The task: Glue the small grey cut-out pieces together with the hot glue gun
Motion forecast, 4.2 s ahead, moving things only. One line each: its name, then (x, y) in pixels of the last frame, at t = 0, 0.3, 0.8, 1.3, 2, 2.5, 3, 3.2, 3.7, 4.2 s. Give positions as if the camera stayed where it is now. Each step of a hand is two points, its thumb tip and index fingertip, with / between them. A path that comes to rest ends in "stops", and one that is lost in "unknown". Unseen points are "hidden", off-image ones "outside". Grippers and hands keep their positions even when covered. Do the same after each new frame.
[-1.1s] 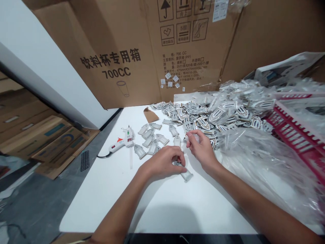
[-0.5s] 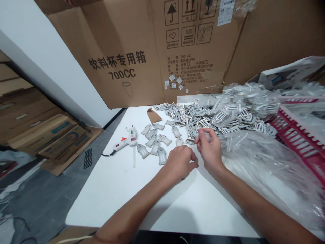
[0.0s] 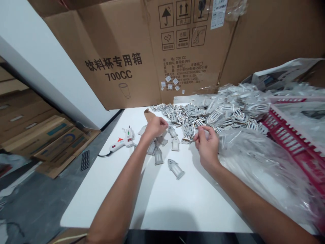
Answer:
grey arched cut-out piece: (167, 123) (167, 122) (162, 159) (151, 200) (153, 196) (153, 197) (153, 197) (154, 197) (157, 191) (161, 171)
left hand: (167, 130)/(169, 130) (165, 126)/(166, 125) (158, 160)/(158, 163) (147, 200)/(147, 203) (151, 197)/(154, 194) (149, 196)/(152, 197) (149, 195)/(153, 197) (149, 195)/(151, 198) (151, 203)/(157, 200) (162, 176)/(162, 177)
right hand: (199, 126)/(200, 130) (197, 126)/(197, 130) (194, 129)/(195, 132) (191, 132)/(192, 134) (191, 132)/(191, 133) (190, 132)/(191, 134) (190, 132)/(191, 134) (190, 132)/(191, 135) (193, 130)/(194, 133) (203, 125)/(204, 129)

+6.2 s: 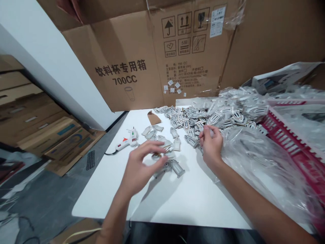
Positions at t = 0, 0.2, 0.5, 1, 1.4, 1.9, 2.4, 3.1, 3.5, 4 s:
grey arched cut-out piece: (159, 157) (161, 199) (162, 189) (161, 189) (160, 187) (158, 178) stops
grey arched cut-out piece: (159, 158) (161, 206) (161, 195) (163, 195) (163, 203) (155, 190) (139, 200) (142, 199) hidden hidden
grey arched cut-out piece: (160, 159) (162, 213) (162, 201) (164, 198) (169, 219) (165, 202) stops
left hand: (167, 158)/(167, 156) (156, 214)/(159, 215) (156, 207)/(162, 208) (159, 205)/(163, 207) (157, 211)/(160, 221) (149, 199)/(154, 204) (141, 202)/(142, 197) (157, 164)/(155, 164) (163, 172)/(164, 171) (163, 177)/(165, 178)
right hand: (204, 125)/(206, 128) (201, 127)/(203, 129) (198, 128)/(200, 131) (198, 128)/(200, 131) (197, 129)/(199, 132) (196, 129)/(198, 131) (177, 143)/(177, 144) (171, 150)/(170, 152) (176, 143)/(175, 144) (176, 143)/(175, 144)

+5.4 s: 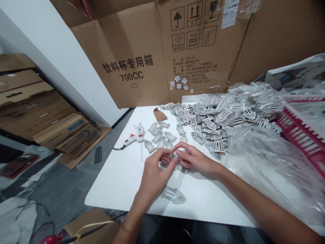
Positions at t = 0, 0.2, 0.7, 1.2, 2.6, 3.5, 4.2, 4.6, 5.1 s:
left hand: (176, 160)/(176, 157) (180, 159)/(179, 157) (169, 184)/(173, 185) (172, 192)/(175, 199) (187, 169)/(185, 167) (184, 165)/(185, 165) (156, 167)/(155, 170) (150, 184)/(152, 183) (151, 188)/(150, 189)
right hand: (176, 151)/(174, 153) (176, 154)/(172, 156) (180, 142)/(180, 147) (180, 142)/(180, 147) (181, 139)/(179, 148) (178, 147)/(178, 172) (176, 151)/(174, 160) (177, 147)/(176, 154) (179, 145)/(178, 151)

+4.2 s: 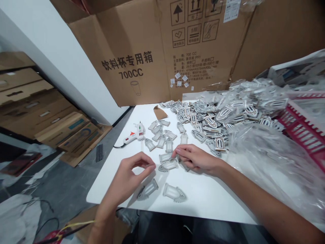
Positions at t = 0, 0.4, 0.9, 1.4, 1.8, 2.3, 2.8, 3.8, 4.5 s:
grey arched cut-out piece: (148, 190) (148, 188) (148, 189) (148, 192) (148, 192) (150, 176) (155, 157) (153, 159) (153, 159)
grey arched cut-out piece: hidden hidden hidden hidden hidden hidden hidden (212, 145) (221, 169)
grey arched cut-out piece: hidden hidden hidden hidden hidden hidden hidden (215, 147) (223, 172)
left hand: (156, 165)/(155, 168) (150, 182)/(152, 181) (151, 186)/(150, 187) (150, 189)/(148, 193) (150, 191)/(149, 197) (150, 181)/(153, 183) (158, 158)/(160, 158) (217, 153)/(217, 150) (221, 178)/(223, 176)
right hand: (176, 149)/(174, 158) (177, 145)/(176, 153) (179, 143)/(178, 150) (179, 143)/(178, 150) (181, 140)/(180, 146) (200, 124)/(198, 130) (213, 120)/(209, 126) (238, 110)/(232, 116) (234, 111)/(229, 118)

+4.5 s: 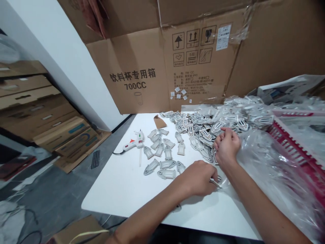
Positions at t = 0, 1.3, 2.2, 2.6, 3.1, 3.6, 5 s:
grey arched cut-out piece: (216, 180) (153, 190) stops
grey arched cut-out piece: (217, 182) (182, 206) (148, 201) (137, 208) (144, 189) (139, 195) hidden
left hand: (215, 189)/(217, 187) (187, 206)/(186, 206) (155, 196)/(152, 204) (143, 201)/(144, 200) (156, 180)/(157, 180) (176, 175)/(174, 177) (163, 189)/(164, 189)
right hand: (226, 125)/(223, 131) (212, 130)/(210, 135) (205, 133)/(205, 138) (202, 134)/(202, 138) (184, 144)/(180, 145) (171, 169)/(162, 168) (180, 149)/(178, 153)

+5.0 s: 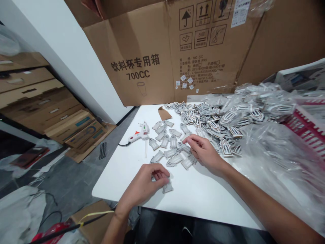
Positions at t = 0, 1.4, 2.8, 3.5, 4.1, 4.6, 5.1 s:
grey arched cut-out piece: hidden hidden (153, 182) (153, 183) (154, 174) (156, 168) (158, 162)
left hand: (170, 179)/(170, 179) (175, 179)/(175, 179) (156, 177)/(157, 181) (155, 182)/(158, 186) (157, 178)/(158, 182) (173, 156)/(174, 155) (227, 151)/(225, 136)
right hand: (187, 139)/(184, 144) (185, 140)/(182, 144) (184, 142)/(181, 149) (184, 142)/(181, 148) (184, 141)/(181, 148) (221, 120)/(214, 127) (264, 109)/(251, 118)

